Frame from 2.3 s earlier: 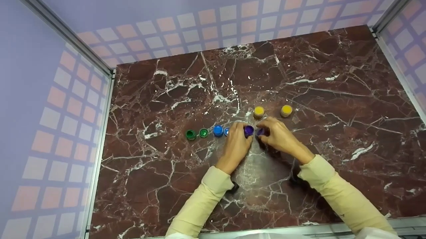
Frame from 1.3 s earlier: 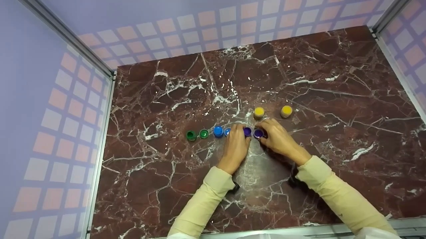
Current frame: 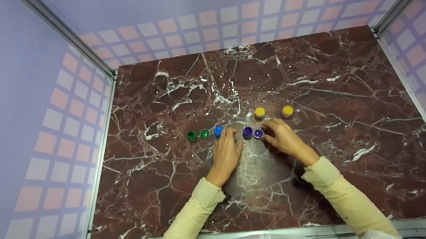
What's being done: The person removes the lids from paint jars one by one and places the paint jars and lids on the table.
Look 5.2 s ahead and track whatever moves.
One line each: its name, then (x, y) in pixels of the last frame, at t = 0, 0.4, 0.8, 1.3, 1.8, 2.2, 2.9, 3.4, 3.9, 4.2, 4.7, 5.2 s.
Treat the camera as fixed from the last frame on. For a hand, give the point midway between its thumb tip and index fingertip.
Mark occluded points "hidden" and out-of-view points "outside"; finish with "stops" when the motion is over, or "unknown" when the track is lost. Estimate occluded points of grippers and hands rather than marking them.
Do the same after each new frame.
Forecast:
ochre yellow paint jar: (260, 114) (260, 114) (260, 114) (258, 113) (257, 114) (259, 115) (274, 120) (274, 126) (271, 132) (270, 132) stops
ochre yellow jar lid: (260, 112) (260, 112) (260, 112) (258, 111) (257, 112) (260, 113) (276, 118) (276, 124) (273, 130) (272, 130) stops
left hand: (238, 134) (242, 134) (248, 136) (249, 136) (248, 136) (249, 136) (259, 131) (270, 128) stops
right hand: (260, 128) (265, 126) (263, 115) (253, 108) (252, 111) (255, 110) (268, 115) (269, 122) (265, 129) (262, 130) (262, 127) (264, 133)

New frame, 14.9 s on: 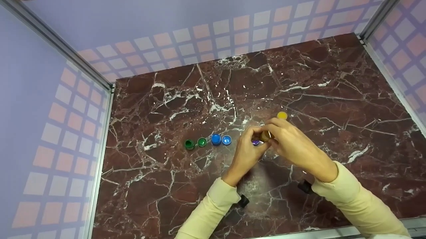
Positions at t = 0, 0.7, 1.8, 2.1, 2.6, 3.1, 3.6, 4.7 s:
ochre yellow paint jar: (265, 137) (267, 137) (266, 133) (266, 133) (270, 135) stops
ochre yellow jar lid: (268, 134) (272, 131) (287, 129) (289, 130) (292, 134) (290, 138) (286, 137) (284, 138)
right hand: (264, 134) (267, 131) (284, 129) (285, 128) (288, 132) (287, 136) (284, 136) (283, 137)

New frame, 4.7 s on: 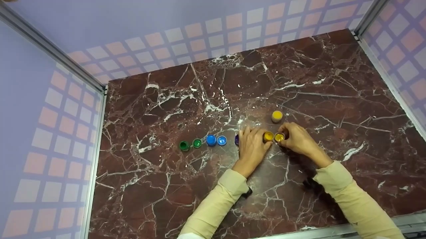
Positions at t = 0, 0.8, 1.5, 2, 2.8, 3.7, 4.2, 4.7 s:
bright yellow lidded paint jar: (277, 116) (277, 116) (277, 116) (277, 116) (276, 116) (275, 116) (277, 117) (271, 126)
left hand: (267, 134) (266, 135) (265, 133) (259, 134) (255, 141) (253, 136) (258, 131) (262, 131)
right hand: (278, 136) (277, 136) (281, 132) (284, 121) (271, 111) (270, 114) (270, 113) (262, 124)

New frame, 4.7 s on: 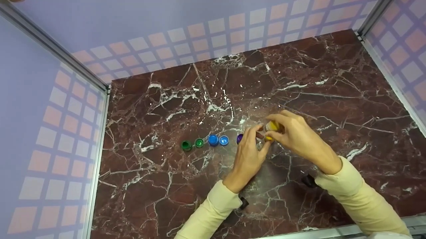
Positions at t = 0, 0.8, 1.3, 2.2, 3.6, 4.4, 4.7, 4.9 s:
bright yellow lidded paint jar: (273, 126) (267, 135) (265, 135) (265, 137) (261, 135) (261, 136) (260, 134) (260, 132)
left hand: (264, 131) (264, 134) (263, 133) (261, 137) (257, 134) stops
right hand: (264, 124) (257, 135) (256, 131) (255, 136) (253, 132) (250, 136) (252, 129) (254, 125)

